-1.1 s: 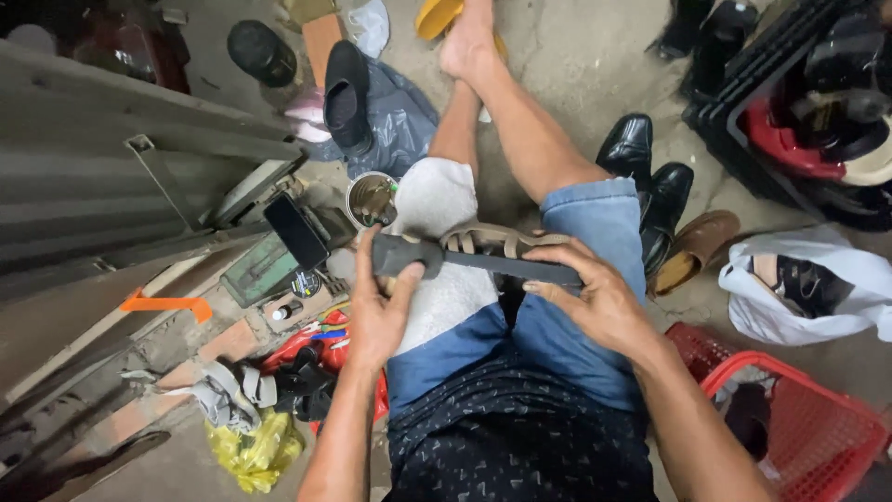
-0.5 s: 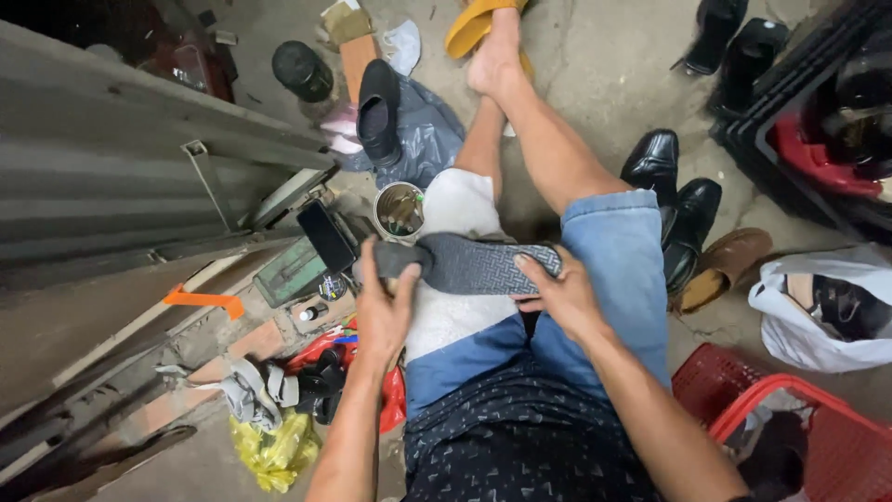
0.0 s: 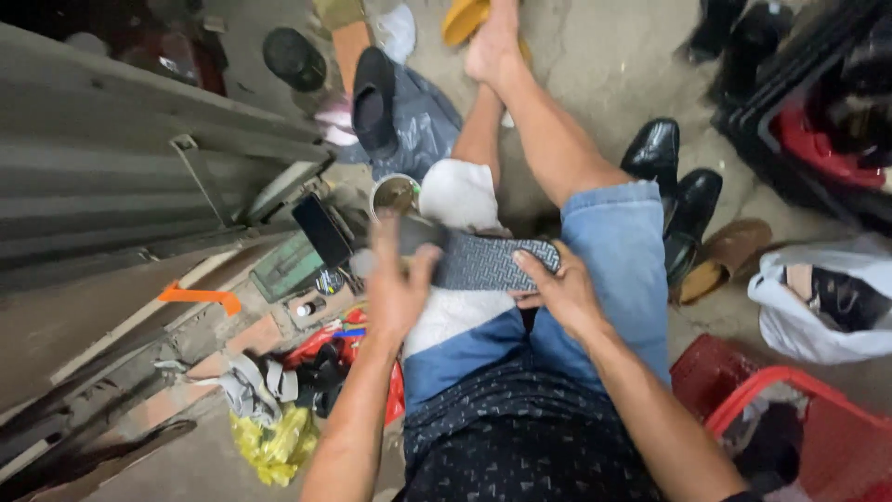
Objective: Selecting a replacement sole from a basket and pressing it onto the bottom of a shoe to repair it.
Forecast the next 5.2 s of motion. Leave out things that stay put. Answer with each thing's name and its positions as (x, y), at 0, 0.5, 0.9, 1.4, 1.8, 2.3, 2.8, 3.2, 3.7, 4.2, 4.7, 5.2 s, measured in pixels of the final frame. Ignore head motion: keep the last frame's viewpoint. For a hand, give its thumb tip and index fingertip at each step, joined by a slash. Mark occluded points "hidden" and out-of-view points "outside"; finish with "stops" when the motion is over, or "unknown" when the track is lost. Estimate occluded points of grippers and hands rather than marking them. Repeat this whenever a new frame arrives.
sandal with dark patterned sole: (479, 261) (482, 262) (482, 265) (473, 264) (460, 265) (454, 257) (448, 253) (456, 247) (466, 224) (475, 228) (481, 230) (491, 240)
dark metal cobbler's hammer: (413, 238) (452, 276) (400, 286) (390, 253) (411, 279) (380, 269) (424, 284) (405, 287) (427, 284) (433, 295) (431, 283) (417, 277)
left hand: (438, 250)/(398, 215) (473, 295)/(438, 248) (419, 295)/(361, 262) (407, 260)/(349, 225) (431, 294)/(380, 262) (402, 284)/(340, 245) (447, 297)/(406, 256) (425, 303)/(376, 266) (450, 299)/(403, 260) (451, 316)/(415, 275) (451, 304)/(407, 257) (443, 295)/(391, 247)
right hand: (517, 253)/(526, 252) (518, 256)/(525, 249) (519, 260)/(528, 257) (510, 257)/(540, 247) (488, 267)/(520, 256) (473, 252)/(487, 252) (468, 252)/(492, 259) (414, 223)/(432, 195) (466, 183)/(505, 182) (475, 200)/(502, 191) (505, 202)/(531, 210) (523, 221)/(524, 233)

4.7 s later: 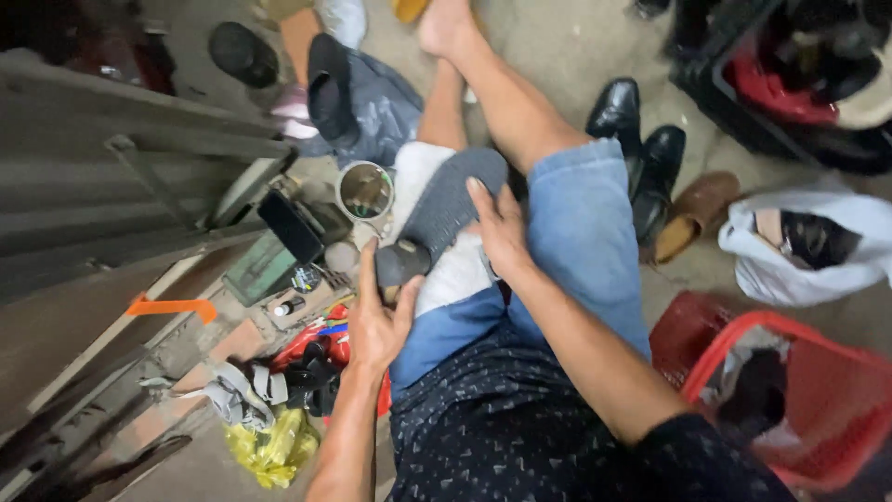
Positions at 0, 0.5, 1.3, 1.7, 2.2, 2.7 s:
sandal with dark patterned sole: (446, 205) (459, 214) (431, 230) (421, 235) (421, 235) (436, 224)
dark metal cobbler's hammer: (400, 264) (382, 258) (373, 247) (402, 264) (409, 263) (434, 295)
left hand: (422, 282)/(373, 239) (411, 272)/(352, 229) (401, 259)/(330, 220) (424, 278)/(366, 245) (435, 282)/(368, 240) (456, 312)/(396, 275)
right hand: (465, 172)/(496, 180) (487, 190)/(492, 203) (465, 227)/(466, 228) (461, 237)/(462, 227) (458, 239)/(463, 224) (479, 227)/(485, 211)

